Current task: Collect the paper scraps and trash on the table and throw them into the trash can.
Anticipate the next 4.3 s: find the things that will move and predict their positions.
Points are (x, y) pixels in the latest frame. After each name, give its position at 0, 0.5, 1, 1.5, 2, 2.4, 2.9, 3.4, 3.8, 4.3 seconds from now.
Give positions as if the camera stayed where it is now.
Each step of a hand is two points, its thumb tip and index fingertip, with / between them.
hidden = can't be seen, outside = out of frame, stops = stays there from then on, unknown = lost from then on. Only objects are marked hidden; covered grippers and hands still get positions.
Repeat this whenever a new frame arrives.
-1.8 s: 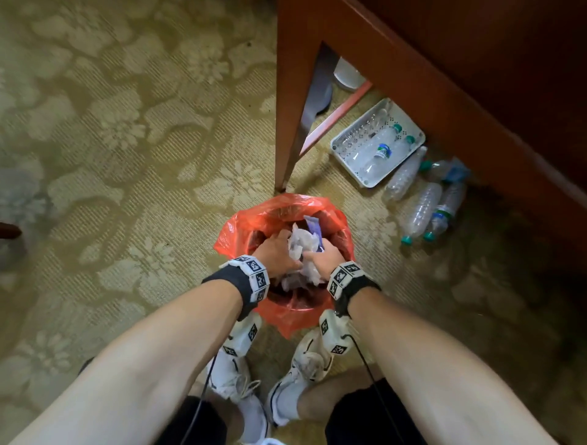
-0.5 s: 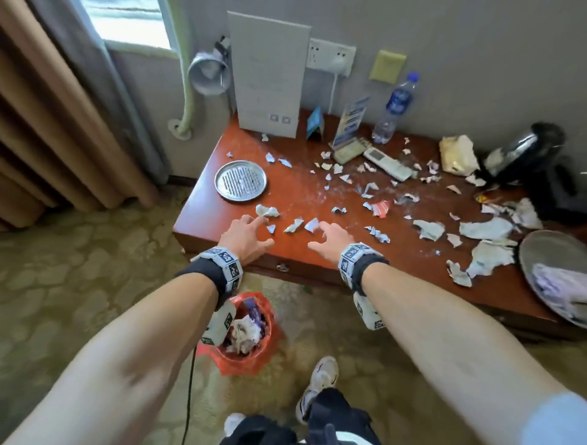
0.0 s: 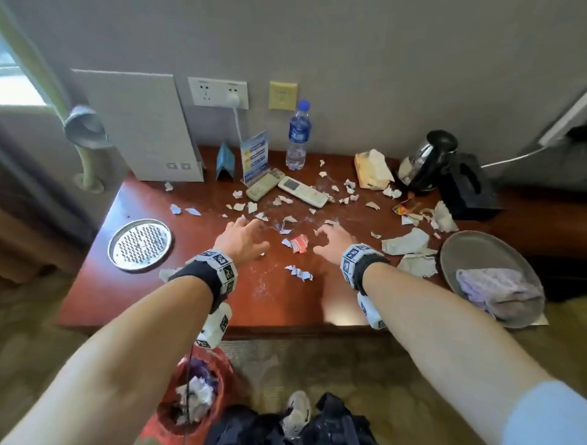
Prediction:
bunch of large torn tissues: (413, 250) (413, 250) (413, 250) (413, 250) (413, 250) (412, 255) (408, 252) (410, 234) (415, 226) (401, 226)
handful of paper scraps with orange wrapper: (404, 212) (404, 212) (404, 212) (409, 205) (406, 216) (392, 220) (392, 217) (392, 217) (393, 212) (376, 212)
left hand: (268, 243)/(265, 228) (328, 207)/(328, 192) (378, 207)/(377, 197) (413, 206)/(404, 193) (406, 208)/(405, 206) (394, 227)/(391, 217) (371, 267)/(383, 235) (366, 253)/(379, 226) (391, 229)/(397, 206) (376, 219)/(373, 209)
right hand: (315, 249)/(317, 237) (363, 220)/(367, 209) (412, 223)/(421, 213) (426, 214)/(436, 203) (419, 216)/(423, 208) (406, 231)/(413, 220) (389, 301)/(401, 254) (381, 265)/(392, 242) (393, 251)/(414, 217) (381, 240)/(390, 216)

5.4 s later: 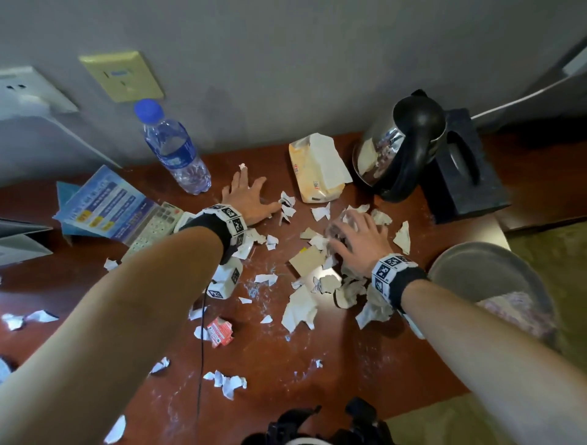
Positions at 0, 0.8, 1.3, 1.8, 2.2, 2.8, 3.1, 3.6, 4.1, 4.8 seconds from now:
bunch of large torn tissues: (347, 261) (376, 273) (366, 264) (364, 269) (351, 270) (347, 271) (359, 278) (349, 277) (331, 273) (321, 282)
handful of paper scraps with orange wrapper: (307, 257) (320, 257) (320, 256) (319, 260) (310, 261) (309, 259) (305, 267) (300, 262) (297, 244) (270, 247)
left hand: (281, 203)/(264, 177) (330, 279)/(323, 235) (331, 272)/(329, 234) (321, 317)/(330, 259) (317, 288)/(311, 253) (324, 276)/(303, 262) (317, 296)/(308, 252) (310, 276)/(301, 251) (303, 248)/(297, 241) (280, 259)/(266, 270)
right hand: (332, 239)/(334, 221) (368, 308)/(364, 245) (348, 279)/(357, 236) (348, 293)/(348, 239) (337, 280)/(336, 252) (331, 270)/(333, 251) (346, 306)/(334, 253) (331, 278)/(328, 254) (322, 250)/(330, 245) (319, 251)/(333, 261)

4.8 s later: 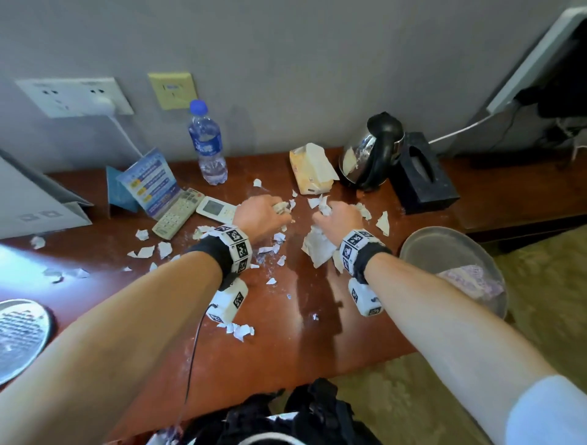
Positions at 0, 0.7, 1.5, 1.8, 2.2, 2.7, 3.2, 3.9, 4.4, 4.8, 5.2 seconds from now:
bunch of large torn tissues: (319, 234) (265, 317) outside outside outside outside outside outside stops
handful of paper scraps with orange wrapper: (281, 208) (195, 316) outside outside outside outside outside hidden hidden hidden hidden
left hand: (288, 215)/(278, 222) (208, 321)/(199, 330) outside outside outside outside outside outside outside/(13, 430) (38, 358)/(23, 336) (12, 318)/outside
right hand: (316, 214)/(327, 222) (254, 294)/(274, 301) outside outside outside (136, 444)/(147, 436) outside/(150, 435) outside (96, 417)/(104, 394) (112, 311)/(111, 293) (81, 287)/(78, 267)

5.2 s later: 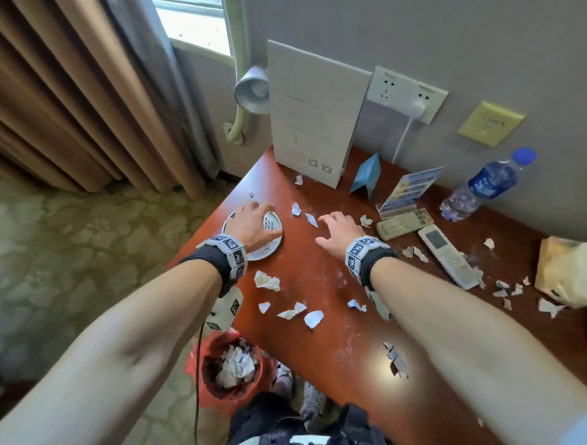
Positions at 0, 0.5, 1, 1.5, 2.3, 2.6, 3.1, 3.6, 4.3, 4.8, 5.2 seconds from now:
white remote control: (449, 256) (449, 256) (449, 256) (449, 256) (449, 256) (449, 256) (449, 256) (449, 256) (431, 252) (431, 246) (431, 246)
left hand: (280, 229)/(274, 209) (270, 213)/(263, 193) (290, 223)/(288, 197) (337, 245)/(346, 217) (359, 264)/(374, 247) (343, 242)/(350, 223) (350, 255)/(354, 232) (389, 287)/(406, 266) (407, 273)/(422, 252) (394, 290)/(406, 272) (397, 307)/(406, 293)
right hand: (318, 236)/(321, 219) (292, 206)/(294, 184) (312, 222)/(309, 204) (349, 252)/(360, 229) (392, 265)/(403, 252) (393, 268)/(405, 253) (395, 269)/(409, 257) (440, 287)/(461, 268) (432, 280)/(443, 268) (445, 276)/(450, 257) (440, 315)/(434, 297)

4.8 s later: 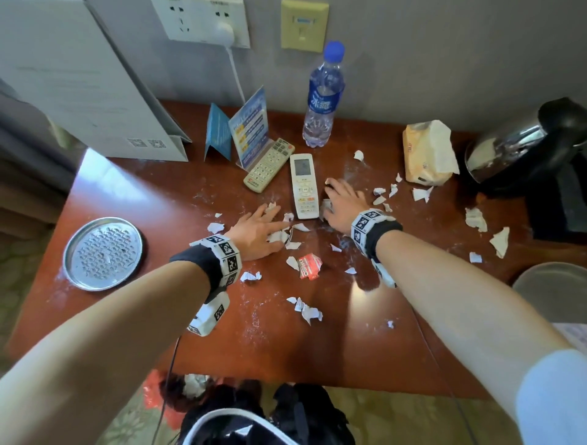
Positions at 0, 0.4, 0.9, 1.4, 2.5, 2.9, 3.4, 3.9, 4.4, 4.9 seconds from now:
handful of small white paper scraps: hidden hidden hidden (418, 191) (470, 228) (444, 223) (432, 224) (412, 249) (400, 254) (348, 275)
left hand: (281, 243)/(290, 219) (287, 260)/(295, 240) (312, 221)/(310, 200) (358, 192)/(365, 160) (395, 233)/(405, 203) (392, 236)/(394, 203) (397, 233)/(400, 202) (393, 247)/(404, 214) (397, 247)/(411, 223) (347, 272)/(357, 243)
right hand: (325, 207)/(326, 185) (329, 247)/(321, 231) (361, 224)/(359, 204) (382, 195)/(396, 175) (457, 235)/(480, 223) (420, 240)/(441, 226) (414, 243)/(425, 221) (411, 274)/(420, 244) (405, 267)/(419, 244) (364, 274)/(373, 245)

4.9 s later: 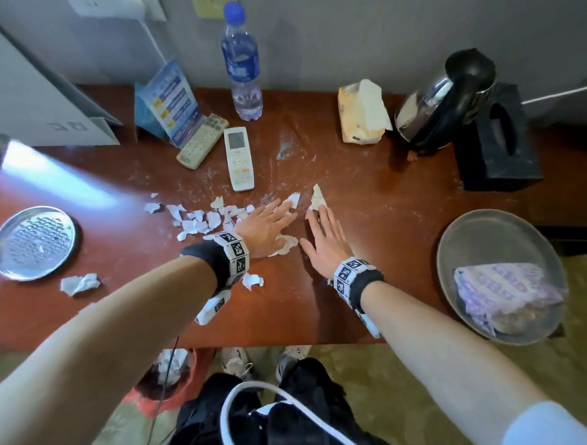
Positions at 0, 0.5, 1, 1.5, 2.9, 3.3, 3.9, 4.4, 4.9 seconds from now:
handful of paper scraps with red wrapper: hidden (226, 236) (205, 239) (209, 233) (203, 220) (194, 215) (111, 232) outside (16, 433)
handful of small white paper scraps: (288, 240) (259, 232) (234, 237) (245, 236) (232, 219) (233, 214) (180, 224) hidden hidden
left hand: (287, 237)/(296, 209) (214, 240)/(215, 204) (205, 255)/(198, 209) (216, 246)/(214, 216) (207, 226)/(202, 231) (196, 216)/(185, 228) (128, 238)/(111, 256) (6, 379)/outside (37, 427)/outside
right hand: (302, 238)/(310, 210) (257, 228)/(275, 202) (221, 244)/(233, 207) (241, 255)/(245, 217) (233, 229)/(240, 228) (226, 210)/(241, 220) (178, 219)/(194, 237) (46, 344)/(79, 342) (71, 405)/(98, 402)

